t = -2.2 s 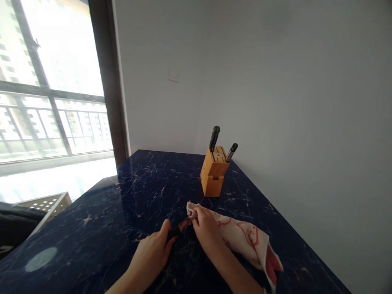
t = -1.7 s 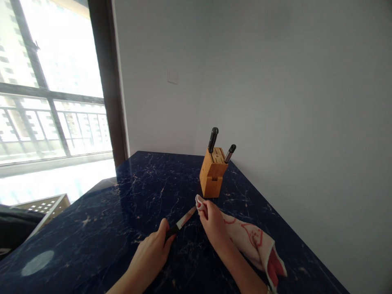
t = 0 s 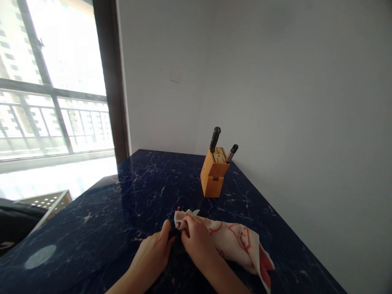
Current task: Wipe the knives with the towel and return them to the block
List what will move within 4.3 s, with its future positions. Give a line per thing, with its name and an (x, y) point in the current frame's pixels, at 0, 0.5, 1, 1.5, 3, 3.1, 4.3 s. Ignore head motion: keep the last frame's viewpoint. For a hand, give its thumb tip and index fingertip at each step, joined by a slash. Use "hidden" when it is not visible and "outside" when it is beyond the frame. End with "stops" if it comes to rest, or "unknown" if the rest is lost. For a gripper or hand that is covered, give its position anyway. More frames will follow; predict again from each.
right hand: (188, 230)/(180, 227) (188, 231)/(181, 227) (188, 231)/(181, 227) (193, 223)/(186, 221) (189, 231)/(181, 227) (189, 232)/(181, 228) (192, 228)/(184, 225)

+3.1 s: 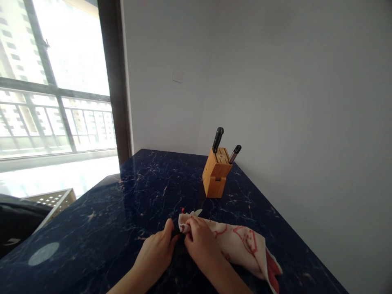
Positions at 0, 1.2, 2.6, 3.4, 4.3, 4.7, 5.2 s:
small black-handled knife: (178, 230) (181, 230) (163, 204) (168, 213) (177, 220) stops
left hand: (175, 234)/(175, 229) (175, 235)/(175, 233) (163, 208)/(170, 214) (158, 204)/(164, 196) (171, 215)/(172, 209) (175, 218)/(175, 213) (174, 217)/(175, 213)
right hand: (191, 232)/(183, 227) (195, 228)/(187, 225) (182, 232)/(183, 226) (188, 225)/(185, 225) (194, 222)/(190, 218) (193, 225)/(186, 219) (194, 225)/(187, 220)

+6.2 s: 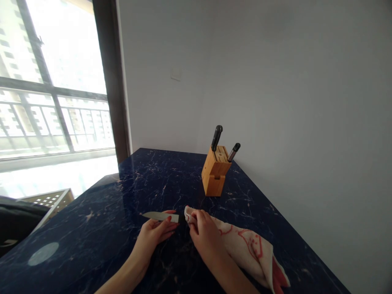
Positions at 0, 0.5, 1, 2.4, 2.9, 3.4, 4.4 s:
white towel with red pattern: (246, 247) (248, 249) (251, 252) (259, 256) (259, 257) (259, 257) (233, 245)
small black-handled knife: (176, 219) (178, 219) (178, 220) (172, 212) (169, 211) (169, 209) (173, 218)
left hand: (175, 216)/(176, 212) (175, 216)/(176, 213) (175, 216)/(176, 214) (169, 212)/(169, 205) (163, 207)/(164, 203) (164, 206)/(163, 206) (178, 219)/(172, 219)
right hand: (195, 224)/(189, 218) (196, 224)/(190, 218) (198, 226)/(192, 220) (204, 223)/(199, 213) (193, 223)/(191, 214) (195, 218)/(192, 215) (188, 226)/(180, 222)

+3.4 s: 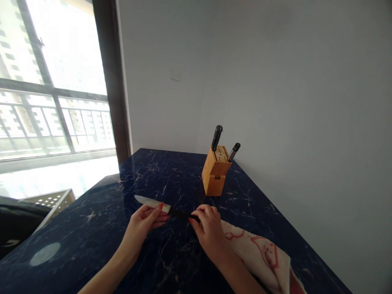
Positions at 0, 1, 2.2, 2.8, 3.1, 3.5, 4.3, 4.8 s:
white towel with red pattern: (258, 256) (233, 244) (231, 233) (209, 233) stops
small black-handled knife: (169, 209) (173, 218) (173, 222) (257, 147) (251, 146) (248, 143) (229, 150) (229, 153)
left hand: (165, 206)/(164, 206) (178, 219)/(172, 219) (169, 216)/(171, 217) (167, 212)/(163, 222) unknown
right hand: (195, 218)/(192, 215) (189, 226)/(181, 222) (179, 239)/(174, 224) (272, 137)/(267, 140) (256, 139)/(255, 140) (256, 134)/(254, 138) (234, 130)/(237, 130) (232, 150)/(233, 150)

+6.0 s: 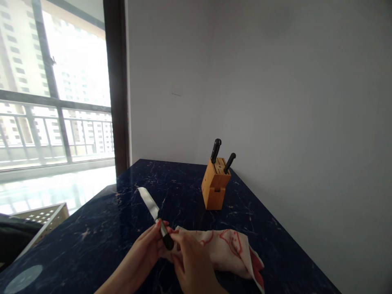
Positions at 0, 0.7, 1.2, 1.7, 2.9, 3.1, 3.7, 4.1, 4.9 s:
white towel with red pattern: (223, 251) (235, 248) (240, 251) (234, 256) (238, 259) (244, 260) (247, 261) stops
long knife with black and silver handle: (158, 219) (172, 227) (181, 237) (182, 235) (184, 238) (182, 240) stops
left hand: (163, 225)/(169, 225) (166, 228)/(162, 243) (172, 249)/(170, 251) (172, 250)/(172, 252) (171, 250)/(170, 256) stops
right hand: (179, 258)/(170, 238) (194, 245)/(186, 241) (196, 236)/(192, 236) (189, 239)/(180, 236) (189, 251)/(180, 247) (196, 240)/(189, 237) (197, 240)/(190, 237) (195, 244)/(188, 239) (195, 242)/(187, 239)

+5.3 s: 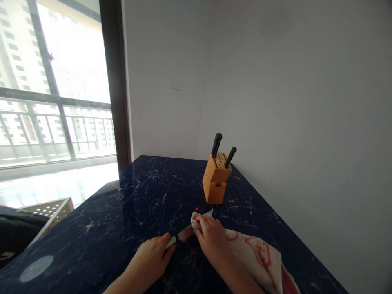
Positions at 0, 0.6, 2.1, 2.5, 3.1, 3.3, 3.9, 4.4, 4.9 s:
white towel with red pattern: (254, 257) (247, 254) (243, 257) (246, 257) (247, 257) (244, 258) (251, 258) (243, 257) (267, 258)
right hand: (199, 227)/(194, 224) (195, 234)/(190, 231) (188, 237)/(183, 236) (190, 235)/(185, 233) (190, 234)/(186, 232) (189, 239)/(184, 236) (193, 231)/(190, 228) (188, 241)/(183, 236) (213, 214)/(211, 212)

